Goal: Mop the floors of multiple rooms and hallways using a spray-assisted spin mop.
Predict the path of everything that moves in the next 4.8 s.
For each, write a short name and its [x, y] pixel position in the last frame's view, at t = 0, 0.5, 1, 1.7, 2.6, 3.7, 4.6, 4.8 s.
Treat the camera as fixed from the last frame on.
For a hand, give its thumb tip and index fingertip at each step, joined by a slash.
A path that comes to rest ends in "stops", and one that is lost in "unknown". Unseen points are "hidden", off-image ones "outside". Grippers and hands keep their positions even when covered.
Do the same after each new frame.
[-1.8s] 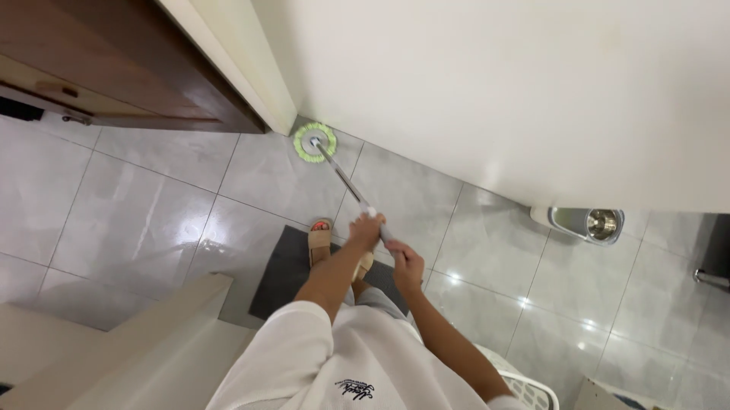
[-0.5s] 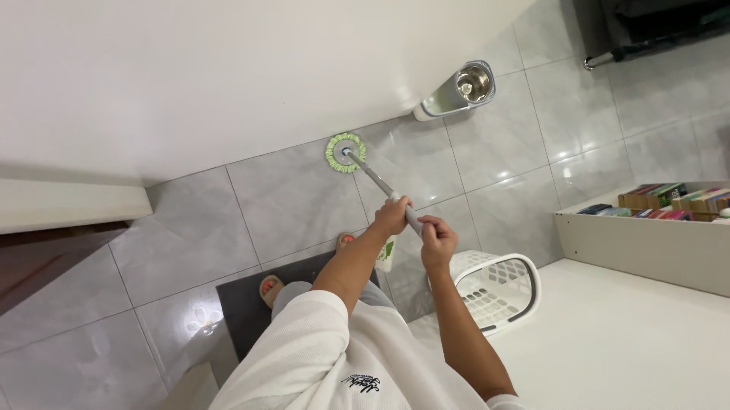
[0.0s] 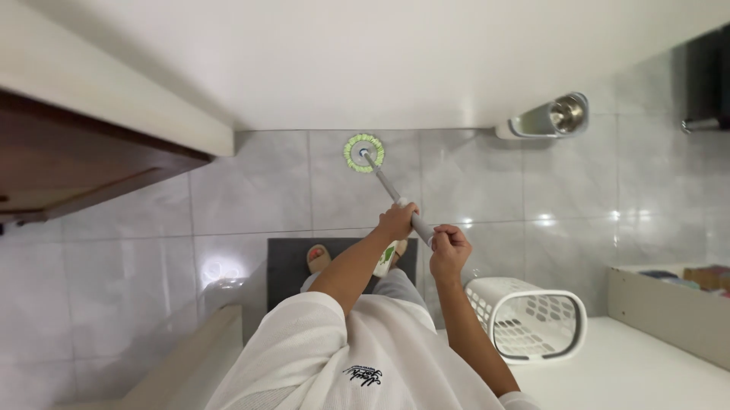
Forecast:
spin mop with green head: [387, 184] [263, 214] [374, 207] [415, 237] [261, 279] [341, 279] [451, 267] [462, 266]
spray bottle with green label: [387, 255] [299, 274] [388, 278] [405, 302] [296, 337] [348, 340] [415, 323] [412, 322]
left hand: [416, 228]/[416, 213] [309, 237]/[305, 224] [411, 246]/[411, 232] [434, 277]/[438, 267] [312, 300]/[305, 287] [378, 315]/[375, 297] [455, 313]/[461, 302] [450, 318]/[460, 308]
right hand: [439, 230]/[436, 230] [317, 239]/[313, 241] [426, 257]/[422, 258] [454, 297]/[451, 296] [304, 322]/[301, 325] [395, 325]/[391, 326] [471, 333]/[468, 333] [468, 341]/[466, 341]

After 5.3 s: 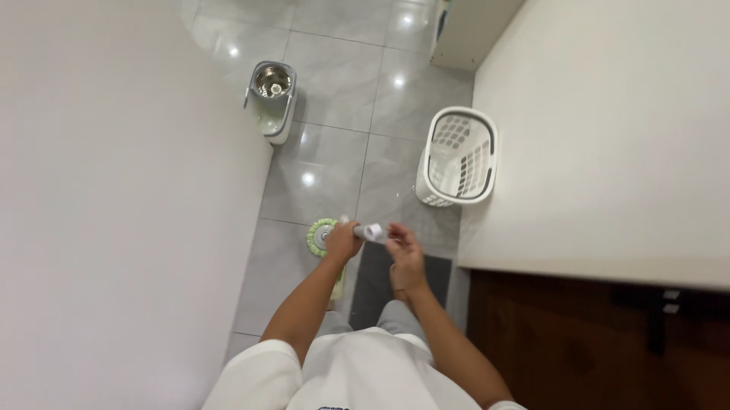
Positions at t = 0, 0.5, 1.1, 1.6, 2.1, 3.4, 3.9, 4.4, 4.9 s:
spin mop with green head: [347, 231] [325, 222] [353, 204] [390, 191] [394, 199] [363, 154] [400, 113] [403, 115] [397, 125]
spray bottle with green label: [338, 282] [304, 255] [333, 233] [380, 185] [389, 192] [365, 136] [394, 99] [399, 97] [396, 110]
dark gray floor mat: [394, 290] [394, 290] [394, 290] [394, 290] [394, 290] [402, 191] [460, 66] [494, 81] [463, 144]
left hand: [365, 235]/[360, 227] [339, 222]/[329, 217] [361, 208]/[357, 200] [388, 198]/[383, 195] [395, 203]/[391, 200] [378, 156]/[369, 153] [405, 119]/[402, 110] [402, 118]/[406, 111] [400, 131]/[402, 124]
right hand: [388, 242]/[390, 227] [380, 302]/[380, 297] [377, 295]/[376, 292] [368, 266]/[373, 264] [364, 259]/[376, 247] [434, 165]/[438, 160] [540, 11]/[543, 3] [515, 130]/[517, 124] [435, 208]/[442, 204]

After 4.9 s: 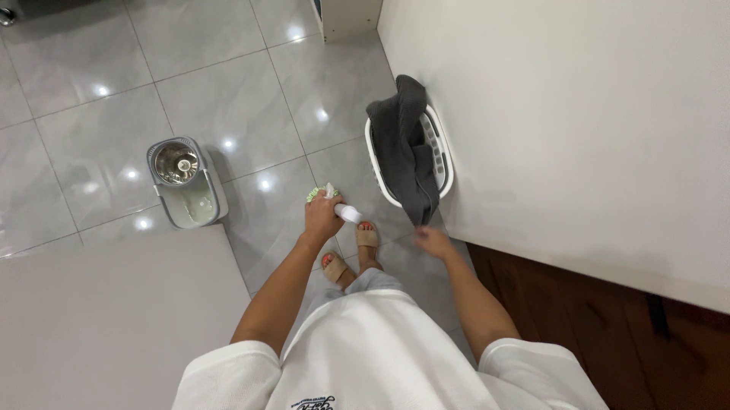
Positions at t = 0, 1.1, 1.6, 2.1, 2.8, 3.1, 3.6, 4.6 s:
spin mop with green head: [339, 210] [377, 270] [431, 364] [424, 399] [413, 397] [442, 345] [447, 292] [448, 272]
spray bottle with green label: [330, 194] [353, 314] [425, 365] [449, 390] outside outside [418, 353] [422, 363]
left hand: [345, 214]/[343, 204] [381, 304]/[389, 285] [418, 383]/[425, 374] [438, 396]/outside outside [454, 351]/[446, 346] [459, 291]/[452, 292] [461, 289]/[450, 288]
right hand: [413, 243]/[416, 231] [412, 328]/[410, 342] outside outside outside [445, 398]/[448, 395] [434, 340]/[440, 340] [437, 351]/[441, 353]

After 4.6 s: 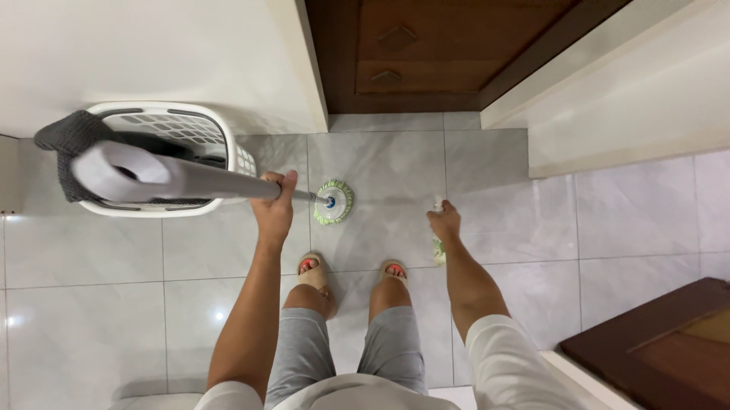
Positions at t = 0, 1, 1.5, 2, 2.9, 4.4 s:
spin mop with green head: [251, 188] outside outside outside outside outside
spray bottle with green label: [439, 237] outside outside outside hidden hidden
left hand: [291, 173]/[285, 190] outside outside outside outside outside
right hand: [430, 211]/[436, 206] outside outside outside unknown

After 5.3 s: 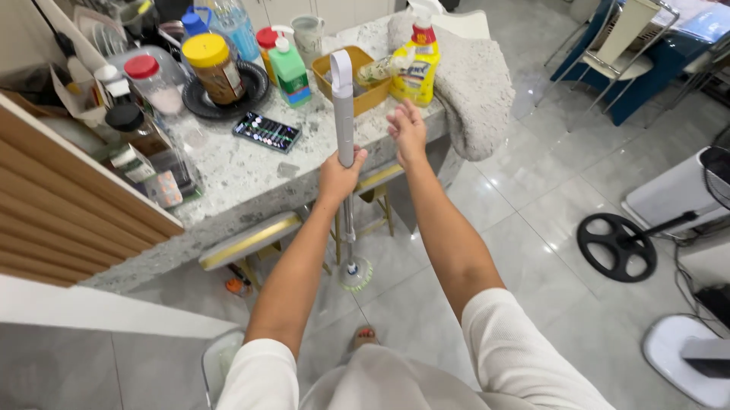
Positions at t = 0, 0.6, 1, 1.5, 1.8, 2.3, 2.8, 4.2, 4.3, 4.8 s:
spin mop with green head: [347, 182] [350, 334] outside outside outside outside outside outside outside outside
left hand: [365, 151]/[357, 148] [365, 324]/[358, 317] outside outside outside outside outside outside outside outside
right hand: [398, 112]/[406, 97] [343, 331]/[337, 315] outside outside outside outside outside outside outside outside

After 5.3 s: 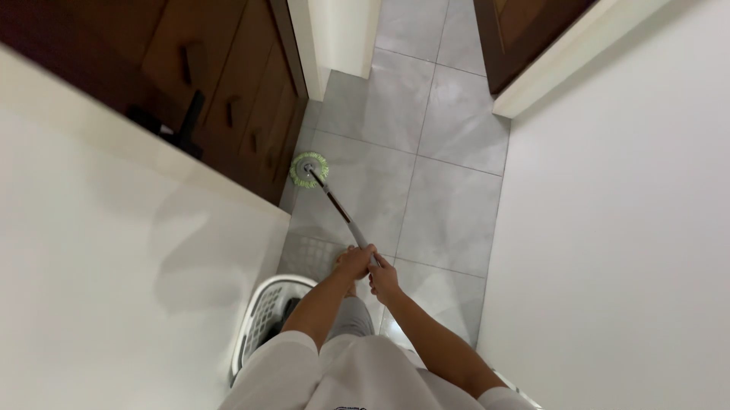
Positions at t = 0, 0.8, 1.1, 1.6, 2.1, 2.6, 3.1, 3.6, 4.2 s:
spin mop with green head: [341, 212] [326, 154] [338, 233] [366, 291] [357, 166] [359, 96] [366, 173] [394, 308] [390, 199]
left hand: [371, 264]/[373, 252] [349, 208]/[353, 189] [371, 298]/[373, 281] [392, 362]/[394, 342] [367, 236]/[372, 205] [362, 161]/[371, 131] [378, 237]/[393, 209] [429, 396]/[428, 365] [402, 266]/[412, 249]
right hand: [369, 267]/[372, 252] [348, 202]/[348, 189] [369, 297]/[369, 280] [390, 359]/[392, 342] [370, 210]/[376, 204] [368, 130]/[375, 127] [393, 221]/[394, 214] [429, 386]/[432, 372] [405, 257]/[406, 246]

